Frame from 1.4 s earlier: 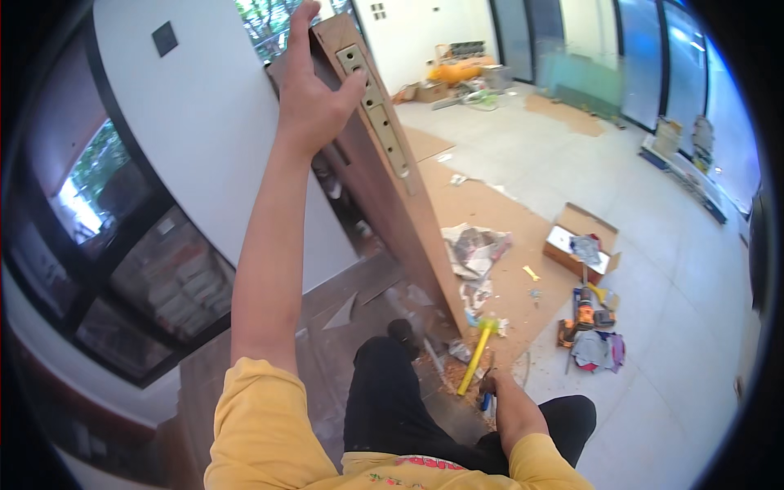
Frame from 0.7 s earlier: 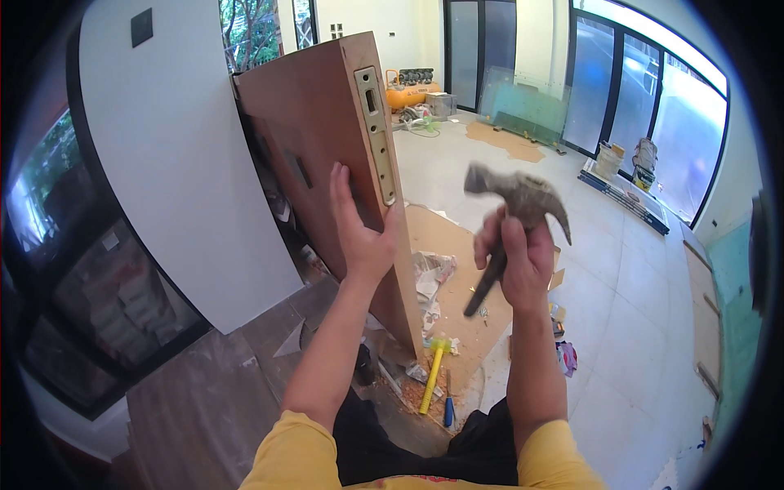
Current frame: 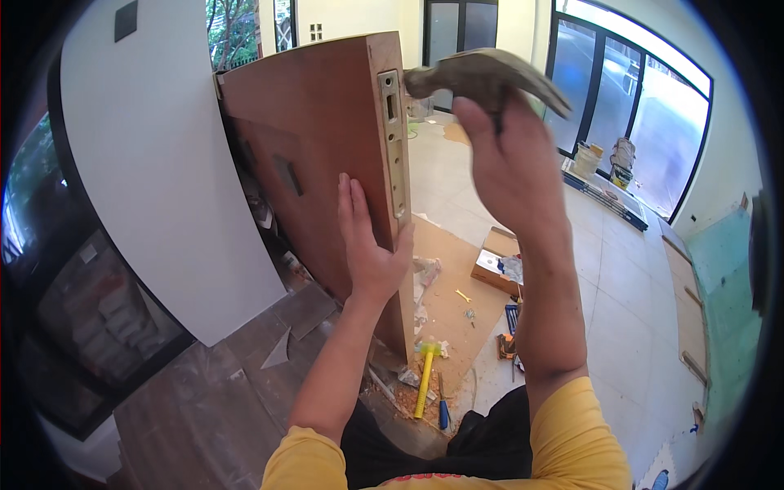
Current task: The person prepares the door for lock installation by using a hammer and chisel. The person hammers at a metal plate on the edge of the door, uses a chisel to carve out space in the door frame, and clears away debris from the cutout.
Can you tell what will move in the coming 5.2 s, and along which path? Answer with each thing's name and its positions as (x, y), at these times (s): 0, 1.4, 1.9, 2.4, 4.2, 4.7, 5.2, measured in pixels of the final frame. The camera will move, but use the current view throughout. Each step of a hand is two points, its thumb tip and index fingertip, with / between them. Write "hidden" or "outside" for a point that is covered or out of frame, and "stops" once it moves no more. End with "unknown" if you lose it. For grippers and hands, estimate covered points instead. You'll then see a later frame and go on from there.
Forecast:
claw hammer with dark handle: (492, 104) (483, 105) (472, 93) (513, 194) (435, 433) stops
right hand: (468, 100)/(471, 95) (457, 110)/(472, 113) (447, 106)/(462, 107) (490, 185)/(494, 179) (417, 436)/(418, 431) stops

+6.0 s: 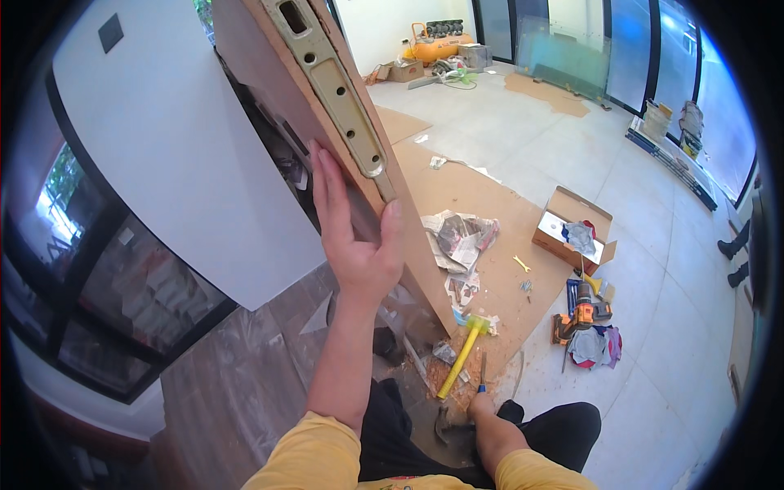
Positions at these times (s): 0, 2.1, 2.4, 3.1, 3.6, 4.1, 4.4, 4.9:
small brass-colored wrench: (522, 263) (518, 256) (515, 256) (452, 164) (364, 17) (355, 13) outside (379, 27)
left hand: (390, 205)/(322, 152) (377, 214)/(357, 187) (359, 239)/(321, 209) (431, 249)/(427, 214) (386, 239)/(395, 219) (389, 235)/(396, 218) (397, 253)/(407, 239) (408, 263)/(416, 255)
right hand: (477, 401)/(482, 398) (521, 273)/(523, 272) (512, 269)/(516, 267) (456, 143)/(481, 147) (372, 8)/(392, 8) (341, 28)/(368, 32) (324, 12)/(349, 34) (386, 35)/(402, 22)

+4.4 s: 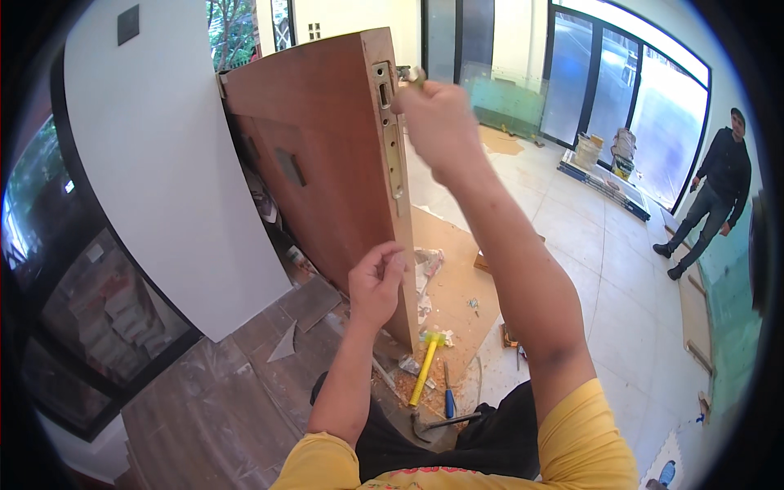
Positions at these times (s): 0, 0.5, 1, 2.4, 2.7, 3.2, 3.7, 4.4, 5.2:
claw hammer with dark handle: (439, 424) (439, 424) (439, 424) (439, 424) (436, 426) (474, 339) (467, 369) (495, 256) (490, 308)
small brass-colored wrench: (412, 77) (419, 111) (432, 163) (469, 385) stops
left hand: (399, 255)/(403, 247) (399, 268)/(403, 263) (400, 269)/(403, 262) (369, 256)/(375, 254) (378, 259)/(377, 256) (378, 265)/(372, 259) (417, 386)/(406, 386) (409, 289)/(408, 289) (424, 307)/(425, 305)
right hand: (396, 93)/(400, 108) (428, 116)/(433, 107) (439, 168)/(444, 165) (451, 408)/(455, 408) (449, 424)/(451, 420) (465, 350)/(468, 345) (454, 347)/(456, 350) (472, 264)/(476, 263) (483, 278)/(480, 276)

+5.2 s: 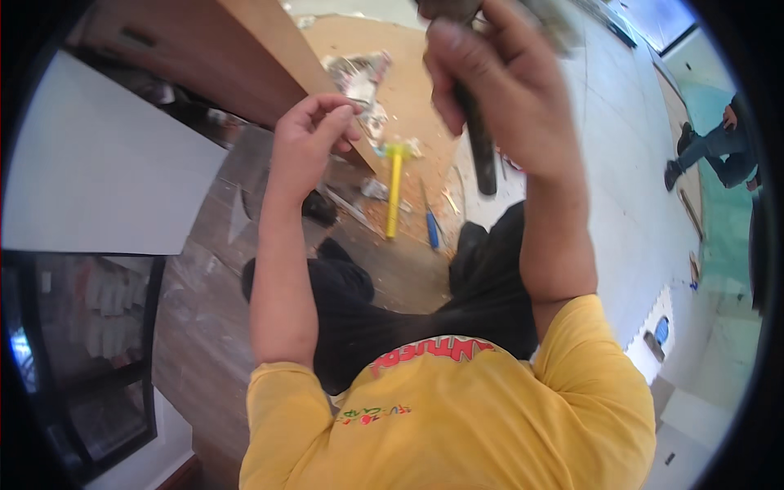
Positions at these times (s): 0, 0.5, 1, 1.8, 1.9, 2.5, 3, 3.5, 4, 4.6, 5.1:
claw hammer with dark handle: (466, 86) (512, 124) (523, 129) (520, 89) (531, 63) hidden hidden hidden hidden hidden hidden
left hand: (355, 115)/(358, 112) (406, 246)/(400, 245) (425, 253)/(431, 243) (405, 96)/(402, 88) (358, 52)/(355, 34) (215, 88)/outside (269, 55)/(258, 12) (281, 7)/(248, 35) (266, 2)/(247, 38) (267, 1)/(247, 39) outside/(258, 29)
right hand: (437, 37)/(430, 40) (495, 100)/(498, 115) (510, 105)/(513, 124) (496, 93)/(490, 86) (501, 72)/(492, 59) unknown

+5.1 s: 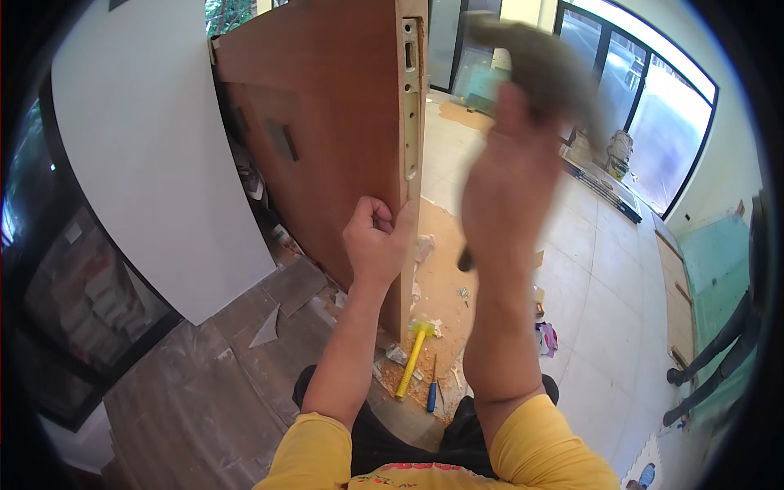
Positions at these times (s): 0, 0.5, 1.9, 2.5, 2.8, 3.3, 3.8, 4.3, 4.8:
claw hammer with dark handle: (533, 98) (468, 78) (482, 87) (503, 182) (481, 99) (535, 112) (448, 83) (463, 347) (440, 400)
left hand: (408, 202)/(386, 220) (400, 205)/(377, 221) (404, 202)/(382, 218) (376, 34)/(355, 38) (398, 219)/(368, 177) (405, 207)/(377, 177) (401, 202)/(370, 172) (397, 204)/(370, 172) (394, 192)/(328, 154)
right hand: (478, 75)/(495, 79) (436, 71)/(449, 77) (450, 77)/(464, 81) (480, 187)/(484, 163) (449, 101)/(467, 77) (481, 92)/(490, 84) (408, 84)/(426, 82) (446, 327)/(447, 327) (418, 388)/(424, 391)

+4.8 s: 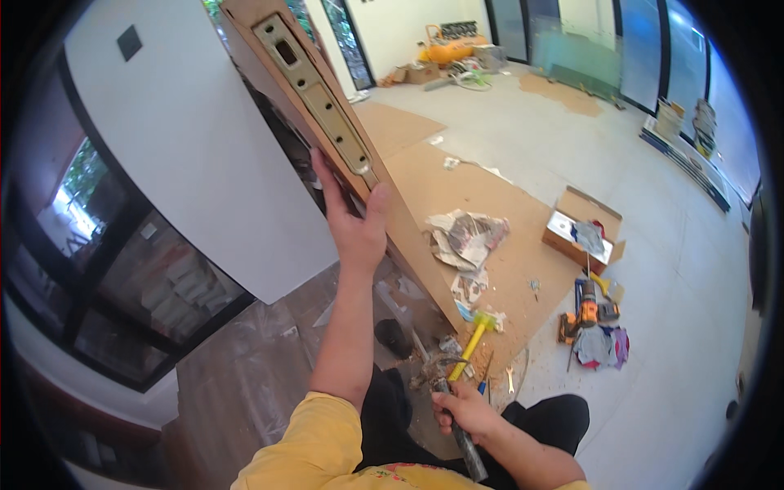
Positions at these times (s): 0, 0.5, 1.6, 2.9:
claw hammer with dark handle: (453, 414) (475, 407) (471, 407) (477, 402)
left hand: (385, 187)/(319, 155) (383, 186)/(322, 158) (385, 190)/(320, 158) (284, 17)/outside
right hand: (433, 397)/(439, 401) (456, 392)/(460, 393) (452, 392)/(459, 395) (459, 384)/(465, 386)

